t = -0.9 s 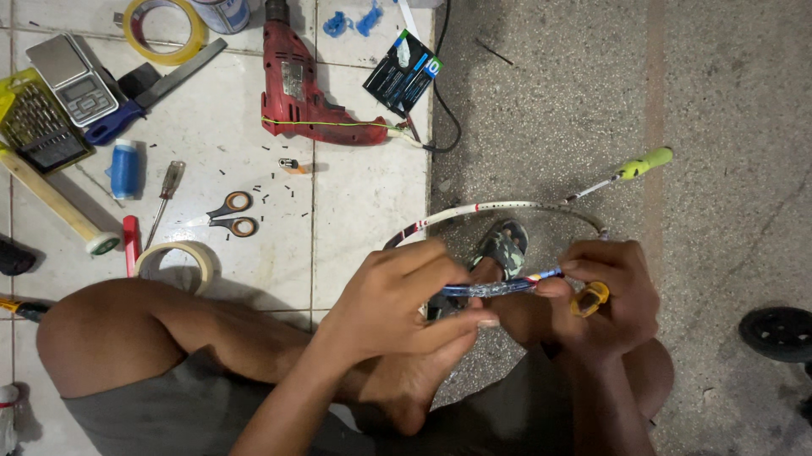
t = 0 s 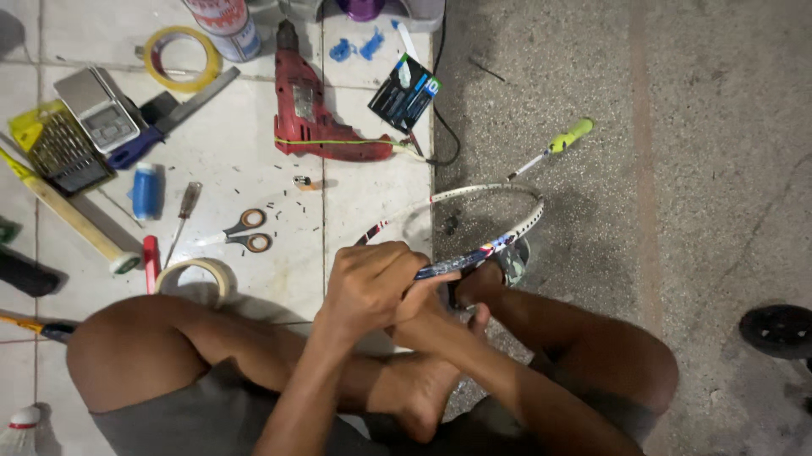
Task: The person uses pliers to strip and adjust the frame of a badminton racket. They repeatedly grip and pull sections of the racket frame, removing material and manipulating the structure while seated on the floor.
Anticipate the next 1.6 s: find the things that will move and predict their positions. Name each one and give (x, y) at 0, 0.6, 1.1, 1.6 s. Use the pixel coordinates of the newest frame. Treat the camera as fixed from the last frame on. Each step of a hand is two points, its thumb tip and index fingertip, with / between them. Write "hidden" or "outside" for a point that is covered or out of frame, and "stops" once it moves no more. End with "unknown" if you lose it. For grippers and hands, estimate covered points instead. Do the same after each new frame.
badminton racket with yellow grip: (501, 187) (665, 289) outside outside
left hand: (444, 276)/(421, 277) (553, 423)/(491, 407) outside outside
right hand: (397, 316)/(414, 299) (569, 442)/(586, 380) outside outside

